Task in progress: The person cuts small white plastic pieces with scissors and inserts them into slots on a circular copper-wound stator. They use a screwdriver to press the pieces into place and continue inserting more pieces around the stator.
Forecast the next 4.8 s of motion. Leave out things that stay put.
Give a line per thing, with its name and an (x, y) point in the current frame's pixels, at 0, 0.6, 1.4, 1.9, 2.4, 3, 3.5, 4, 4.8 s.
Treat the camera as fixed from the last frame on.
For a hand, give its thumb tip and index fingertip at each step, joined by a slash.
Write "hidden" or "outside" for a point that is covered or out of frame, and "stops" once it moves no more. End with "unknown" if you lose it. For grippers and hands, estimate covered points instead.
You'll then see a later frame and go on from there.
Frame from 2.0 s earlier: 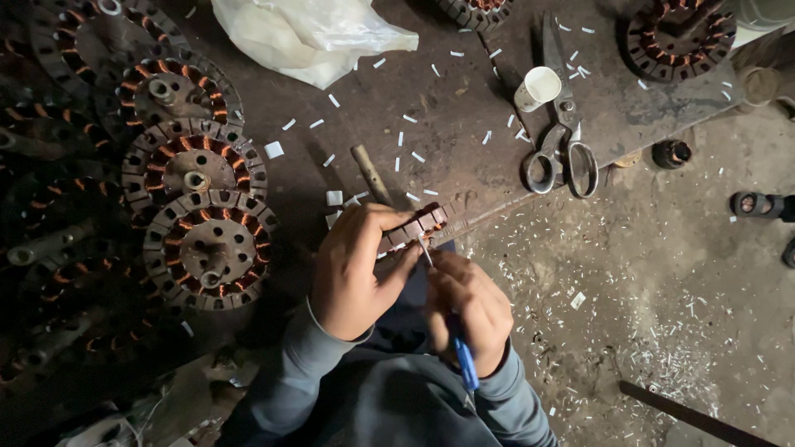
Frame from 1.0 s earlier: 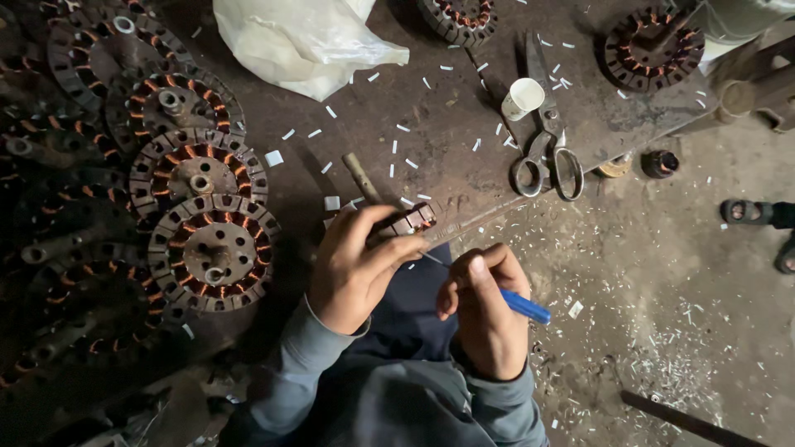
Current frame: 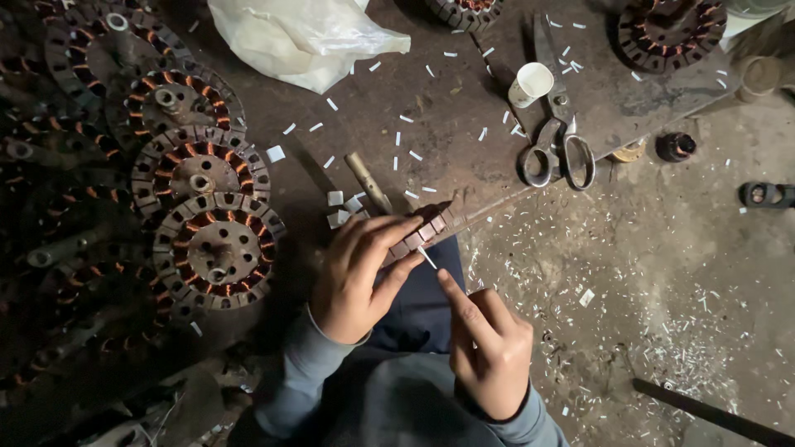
copper-wound stator with shaft: (412, 236) (412, 239) (411, 219) (411, 226) (420, 224) (427, 239) (457, 230) (435, 211) (442, 212)
blue-handled screwdriver: (440, 273) (437, 262) (460, 268) (437, 267) (438, 260) (463, 253) (483, 248) (455, 245) (467, 227)
left hand: (415, 255)/(412, 216) (420, 253)/(413, 224) (422, 231)/(407, 203) (418, 242)/(404, 215) (425, 242)/(412, 219) (438, 249)/(429, 228) (467, 237)/(450, 219) (437, 224)/(422, 201) (451, 224)/(437, 207)
right hand: (465, 319)/(445, 271) (463, 312)/(444, 264) (483, 309)/(471, 265) (463, 309)/(446, 266) (464, 307)/(443, 264) (484, 270)/(451, 240) (496, 285)/(494, 251) (476, 292)/(466, 250) (504, 259)/(477, 222)

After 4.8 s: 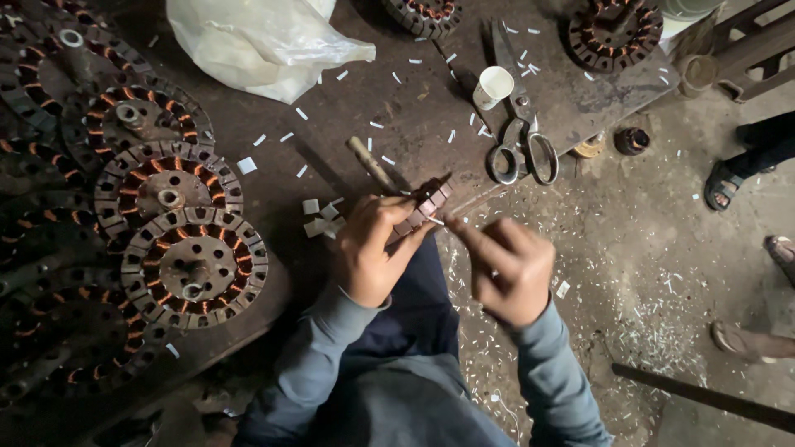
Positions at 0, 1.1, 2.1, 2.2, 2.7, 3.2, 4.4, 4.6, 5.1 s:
copper-wound stator with shaft: (417, 211) (407, 206) (428, 198) (428, 199) (431, 201) (412, 197) (441, 206) (436, 200) (433, 202)
blue-handled screwdriver: (442, 223) (427, 240) (440, 231) (440, 229) (470, 226) (479, 246) (486, 227) (464, 248) (446, 235)
left hand: (427, 222)/(412, 206) (409, 219)/(395, 199) (426, 215)/(425, 178) (427, 217)/(427, 180) (431, 213)/(426, 185) (422, 203)/(400, 186) (438, 225)/(438, 207) (430, 217)/(426, 194) (427, 222)/(425, 199)
right hand: (479, 253)/(451, 218) (450, 275)/(439, 243) (461, 276)/(448, 234) (462, 275)/(447, 232) (478, 234)/(464, 212) (490, 267)/(483, 241) (495, 264)/(494, 231) (482, 280)/(480, 249) (465, 277)/(453, 241)

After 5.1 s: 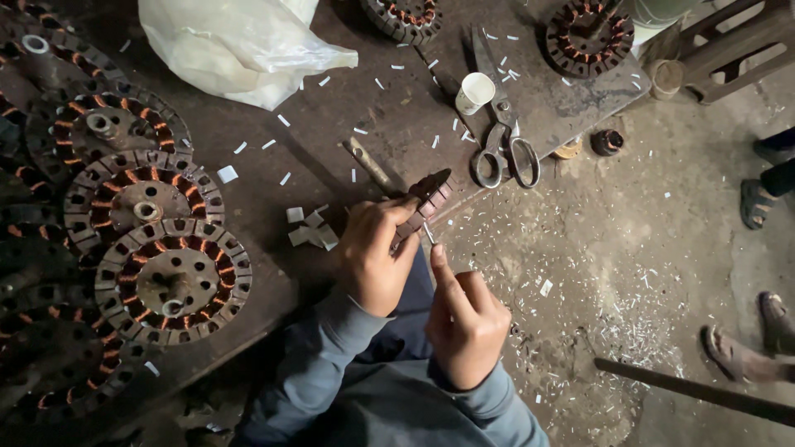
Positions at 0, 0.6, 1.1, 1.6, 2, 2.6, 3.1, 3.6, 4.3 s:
copper-wound stator with shaft: (419, 209) (416, 211) (377, 213) (356, 227) (352, 247) (334, 254) (331, 257) (317, 260) (315, 264)
blue-handled screwdriver: (432, 241) (445, 228) (463, 283) (491, 288) (490, 274) (455, 263) (412, 235) (459, 251) (412, 227)
left hand: (413, 228)/(410, 206) (414, 223)/(407, 204) (379, 224)/(350, 204) (366, 238)/(354, 204) (356, 258)/(355, 220) (338, 266)/(331, 234) (344, 264)/(326, 236) (333, 270)/(308, 244) (332, 275)/(303, 248)
right hand: (452, 283)/(440, 247) (470, 239)/(452, 218) (461, 288)/(469, 275) (503, 302)/(503, 285) (520, 277)/(510, 260) (482, 274)/(482, 253) (416, 245)/(423, 223) (490, 249)/(490, 233) (430, 221)/(436, 210)

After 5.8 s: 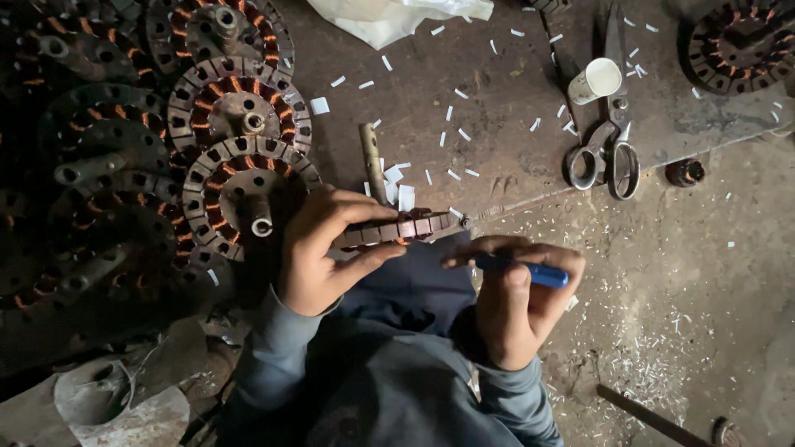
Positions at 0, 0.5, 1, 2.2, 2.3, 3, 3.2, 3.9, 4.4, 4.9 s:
copper-wound stator with shaft: (396, 230) (386, 224) (376, 219) (366, 225) (368, 226) (373, 215) (372, 217) (368, 216) (371, 218) (379, 222)
blue-handled screwdriver: (503, 266) hidden hidden hidden hidden (448, 121) stops
small white plastic square: (319, 106) (319, 106) (319, 106) (319, 106) (329, 115) (429, 206) (420, 213) (394, 233) (392, 236) hidden

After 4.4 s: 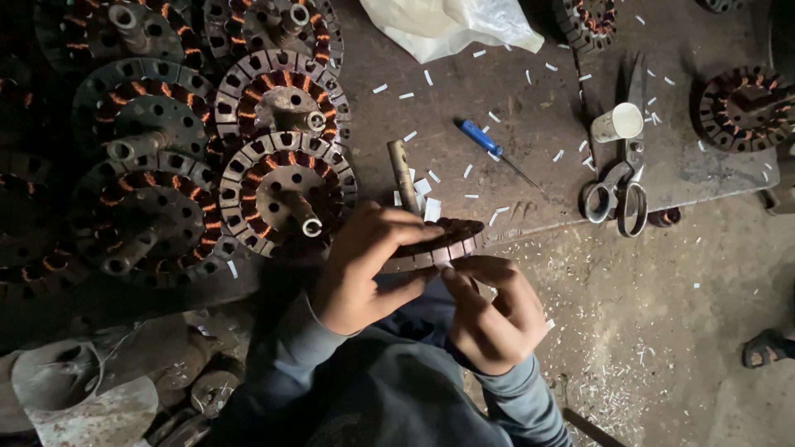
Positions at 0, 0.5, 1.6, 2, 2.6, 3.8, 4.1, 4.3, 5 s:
copper-wound stator with shaft: (426, 246) (435, 252) (432, 285) (432, 281) (408, 257) (413, 257) (421, 259) stops
blue-handled screwdriver: (497, 151) (497, 151) (497, 151) (497, 151) (497, 151) (519, 154) (583, 311) (573, 324) (527, 342)
left hand: (426, 274)/(432, 230) (437, 276)/(448, 233) (452, 316)/(449, 277) (452, 312)/(443, 270) (405, 274)/(400, 241) (429, 273)/(413, 237) (432, 277)/(421, 242) (435, 281)/(427, 248) (434, 286)/(431, 246)
right hand: (458, 281)/(454, 270) (467, 297)/(465, 279) (440, 311)/(460, 265) (434, 314)/(461, 259) (419, 270)/(457, 223) (514, 166)/(525, 160) (559, 312)/(567, 278) (578, 327)/(571, 289) (492, 311)/(528, 301)

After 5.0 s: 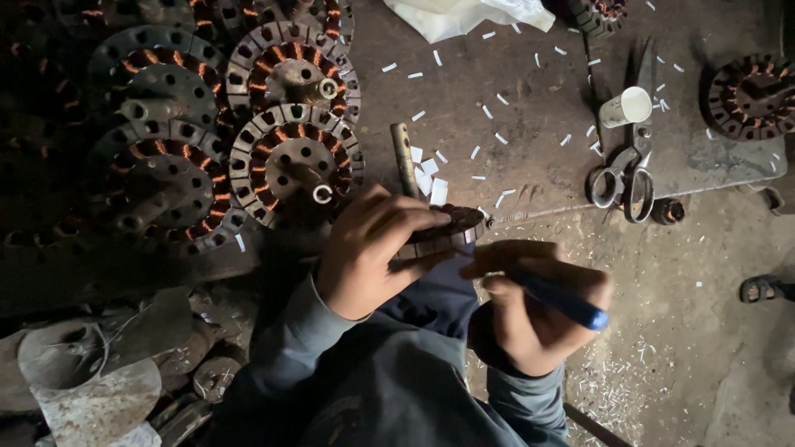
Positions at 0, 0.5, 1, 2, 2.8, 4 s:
blue-handled screwdriver: (537, 287) (536, 271) (544, 186) (501, 137) stops
left hand: (439, 258)/(438, 215) (440, 258)/(429, 223) (434, 272)/(421, 235) (437, 254)/(423, 220) (427, 255)/(425, 217) (426, 265)/(431, 221)
right hand: (498, 276)/(535, 267) (508, 271)/(530, 257) (527, 166)/(521, 184) (455, 170)/(446, 140) (468, 261)/(475, 258) (455, 272)/(455, 264)

